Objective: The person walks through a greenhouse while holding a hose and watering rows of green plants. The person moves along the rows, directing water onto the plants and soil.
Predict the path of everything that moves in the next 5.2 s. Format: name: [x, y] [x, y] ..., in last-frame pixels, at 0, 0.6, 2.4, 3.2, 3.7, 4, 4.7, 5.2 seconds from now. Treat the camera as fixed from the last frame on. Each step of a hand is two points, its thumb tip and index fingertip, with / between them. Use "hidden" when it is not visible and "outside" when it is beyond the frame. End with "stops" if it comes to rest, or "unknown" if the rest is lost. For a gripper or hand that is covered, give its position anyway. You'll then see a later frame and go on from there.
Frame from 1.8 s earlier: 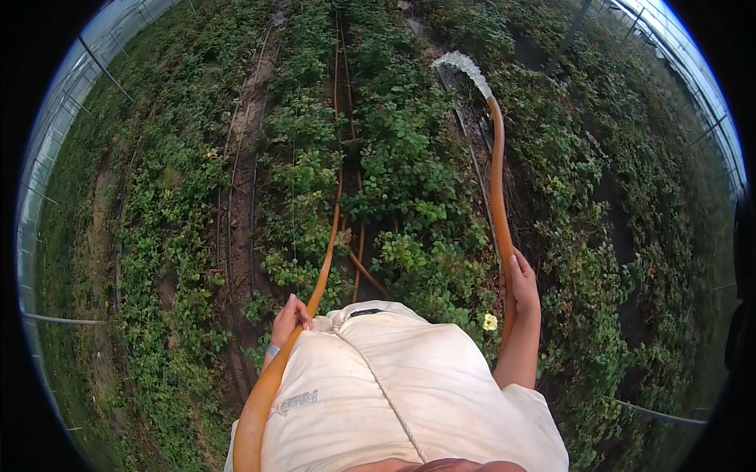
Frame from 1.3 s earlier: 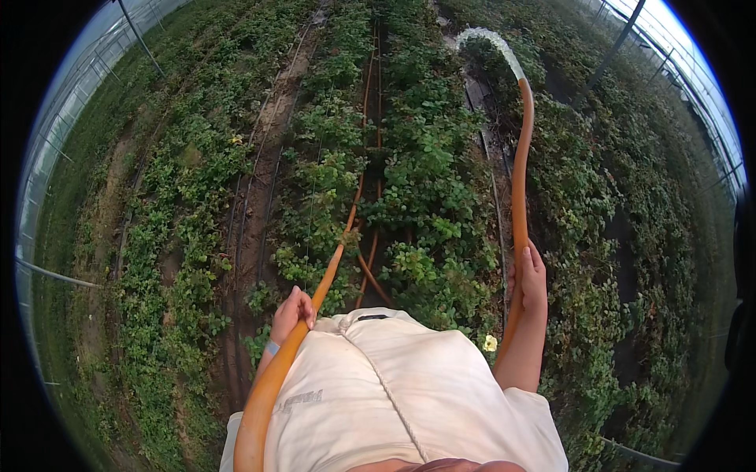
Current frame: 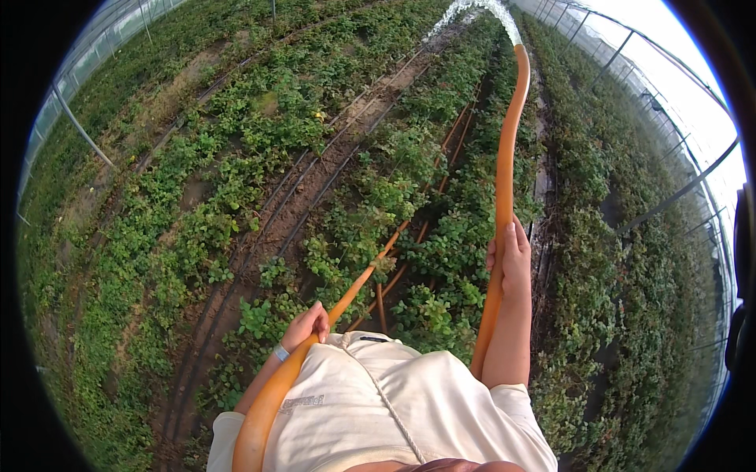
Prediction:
orange garden hose: [504, 195] [482, 200] [401, 191] [396, 189] [395, 191] [393, 193] [382, 206] [380, 217]
left hand: [315, 302]/[322, 326] [317, 297]/[322, 319] [388, 207]/[407, 231] [383, 204]/[406, 231] [384, 207]/[405, 233] [381, 208]/[403, 233] [368, 215]/[384, 238] [366, 222]/[380, 243]
right hand: [508, 222]/[504, 211] [486, 226]/[480, 214] [400, 324]/[397, 319] [400, 323]/[398, 316] [398, 324]/[396, 314] [398, 324]/[396, 316] [394, 328]/[391, 323] [394, 331]/[391, 328]

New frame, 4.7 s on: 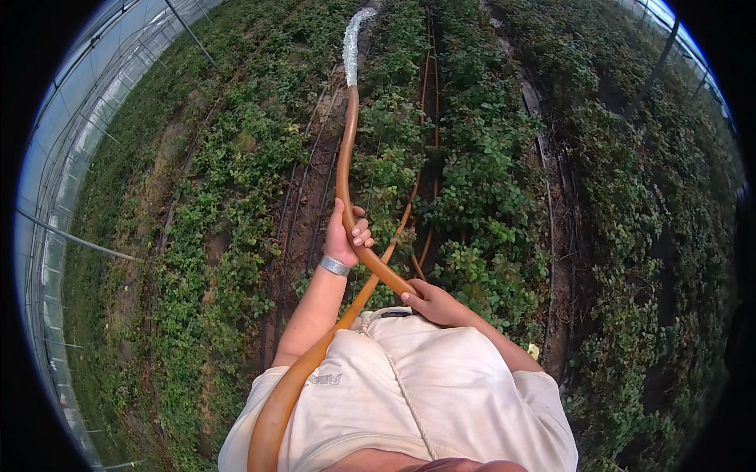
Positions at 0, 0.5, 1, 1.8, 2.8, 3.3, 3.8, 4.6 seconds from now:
orange garden hose: [343, 185] [347, 195] [347, 192] [347, 194] [346, 221] [351, 213] [346, 211] [330, 244]
left hand: [335, 199]/[358, 213] [340, 205]/[360, 219] [340, 204]/[362, 218] [340, 207]/[361, 221] [345, 228]/[365, 240] [348, 221]/[368, 234] [343, 221]/[365, 233] [328, 253]/[349, 261]
right hand: [402, 295]/[403, 291] [404, 298]/[405, 297] [408, 298]/[408, 296] [408, 298]/[407, 295] [417, 302]/[415, 305] [418, 301]/[416, 302] [417, 301]/[415, 301] [410, 313]/[409, 312]

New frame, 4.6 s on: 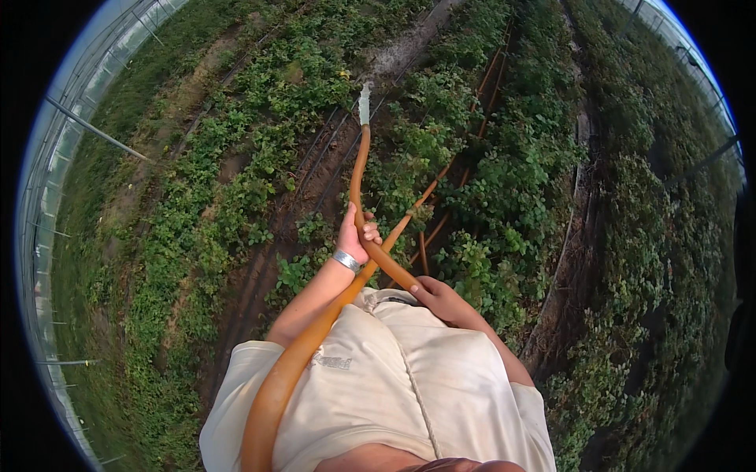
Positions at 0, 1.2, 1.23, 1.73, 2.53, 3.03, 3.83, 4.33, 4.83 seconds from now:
orange garden hose: [354, 192] [423, 155] [427, 152] [439, 165] [525, 174] [567, 326] [461, 455] outside outside
left hand: [349, 201]/[367, 215] [415, 165]/[433, 191] [421, 163]/[438, 189] [387, 209]/[400, 214] [338, 241]/[342, 265] [376, 275]/[378, 298] [327, 324]/[326, 339] [312, 378]/[310, 385] [281, 448]/[284, 455]
right hand: [412, 287]/[410, 286] [424, 244]/[420, 240] [424, 233]/[420, 230] [440, 203]/[438, 190] [519, 202]/[520, 189] [553, 354]/[555, 345] [450, 465]/[458, 458] outside outside

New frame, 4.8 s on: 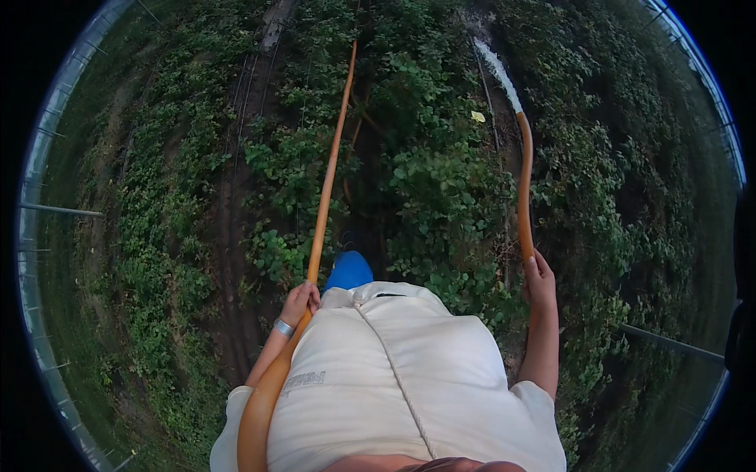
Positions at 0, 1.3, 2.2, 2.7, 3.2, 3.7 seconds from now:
orange garden hose: [524, 224] [515, 367] [533, 404] [528, 410] stops
left hand: [304, 280]/[314, 298] [280, 312]/[291, 328] [321, 422]/[329, 431] [318, 396]/[329, 408] [314, 393]/[325, 405] [314, 392]/[325, 404]
right hand: [529, 256]/[530, 247] [516, 387]/[522, 374] [533, 414]/[536, 403] [525, 420]/[529, 407] [523, 429]/[529, 413] [523, 430]/[531, 412]

